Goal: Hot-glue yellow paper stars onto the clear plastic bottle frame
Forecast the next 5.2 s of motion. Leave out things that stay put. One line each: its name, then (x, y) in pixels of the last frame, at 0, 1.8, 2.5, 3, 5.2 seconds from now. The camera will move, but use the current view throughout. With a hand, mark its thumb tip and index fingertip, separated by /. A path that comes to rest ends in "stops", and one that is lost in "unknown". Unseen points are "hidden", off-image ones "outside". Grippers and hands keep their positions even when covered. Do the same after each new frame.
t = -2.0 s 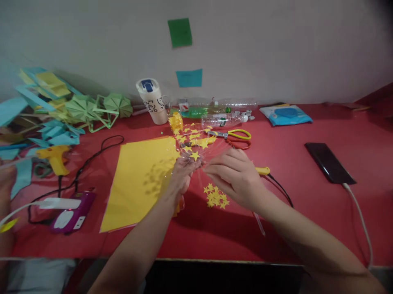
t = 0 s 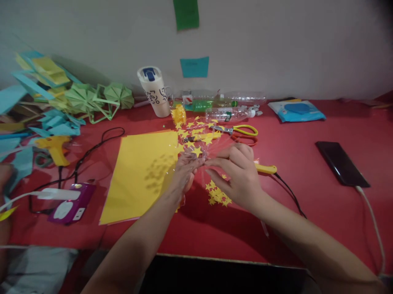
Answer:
right hand: (208, 166)/(204, 165) (214, 168)/(208, 169) (217, 171)/(211, 177) (214, 170)/(207, 166) (218, 170)/(213, 179)

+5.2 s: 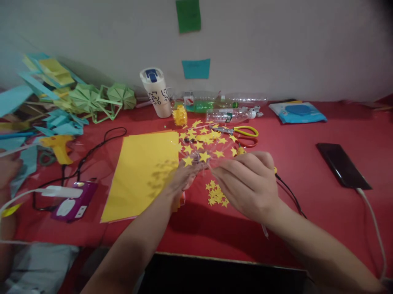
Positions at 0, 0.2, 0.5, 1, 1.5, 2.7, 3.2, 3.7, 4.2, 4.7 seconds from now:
right hand: (217, 170)/(213, 178) (218, 167)/(214, 173) (213, 167)/(206, 168) (216, 167)/(208, 169) (214, 168)/(204, 169) (211, 169)/(206, 167) (211, 167)/(208, 165) (212, 166)/(209, 169) stops

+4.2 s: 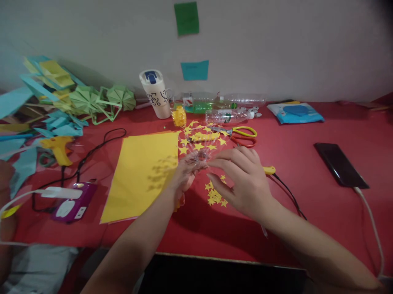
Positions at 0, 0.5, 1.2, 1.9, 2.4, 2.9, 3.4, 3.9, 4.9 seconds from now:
right hand: (211, 171)/(207, 168) (212, 167)/(207, 171) (210, 169)/(204, 163) (211, 166)/(207, 167) (215, 177)/(212, 181) (217, 163)/(215, 174) (210, 169)/(207, 172) (211, 166)/(204, 166) (213, 165)/(205, 169)

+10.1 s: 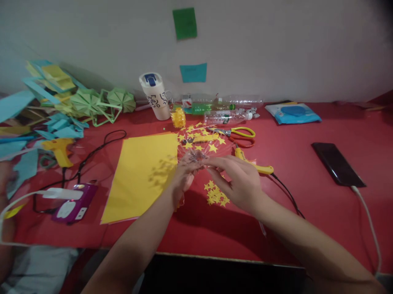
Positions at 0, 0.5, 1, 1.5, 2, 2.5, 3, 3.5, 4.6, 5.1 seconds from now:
right hand: (212, 168)/(201, 166) (213, 166)/(203, 162) (211, 177)/(206, 172) (211, 172)/(205, 174) (214, 167)/(204, 170) (210, 167)/(204, 167) (212, 167)/(204, 173) (211, 167)/(203, 168) (220, 168)/(210, 169) (209, 165)/(204, 169)

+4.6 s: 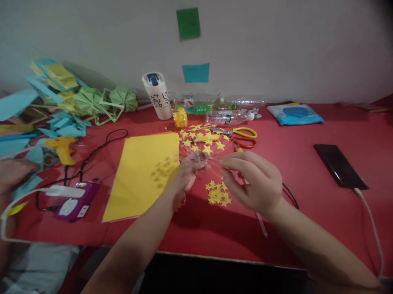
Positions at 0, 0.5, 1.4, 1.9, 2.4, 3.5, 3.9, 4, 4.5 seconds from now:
clear plastic bottle frame with yellow stars: (199, 153) (199, 154) (196, 149) (195, 150) (191, 148) (193, 143) stops
left hand: (208, 163)/(203, 158) (210, 165)/(204, 159) (205, 159)/(202, 154) (202, 157)/(198, 150) (201, 158)/(197, 151) (200, 152)/(194, 149) stops
right hand: (223, 168)/(213, 169) (211, 165)/(206, 169) (221, 157)/(218, 160) (226, 171)/(217, 170) (210, 169)/(203, 171) (207, 160)/(200, 164) (204, 157)/(198, 160) (203, 156)/(198, 159) (202, 155)/(193, 160)

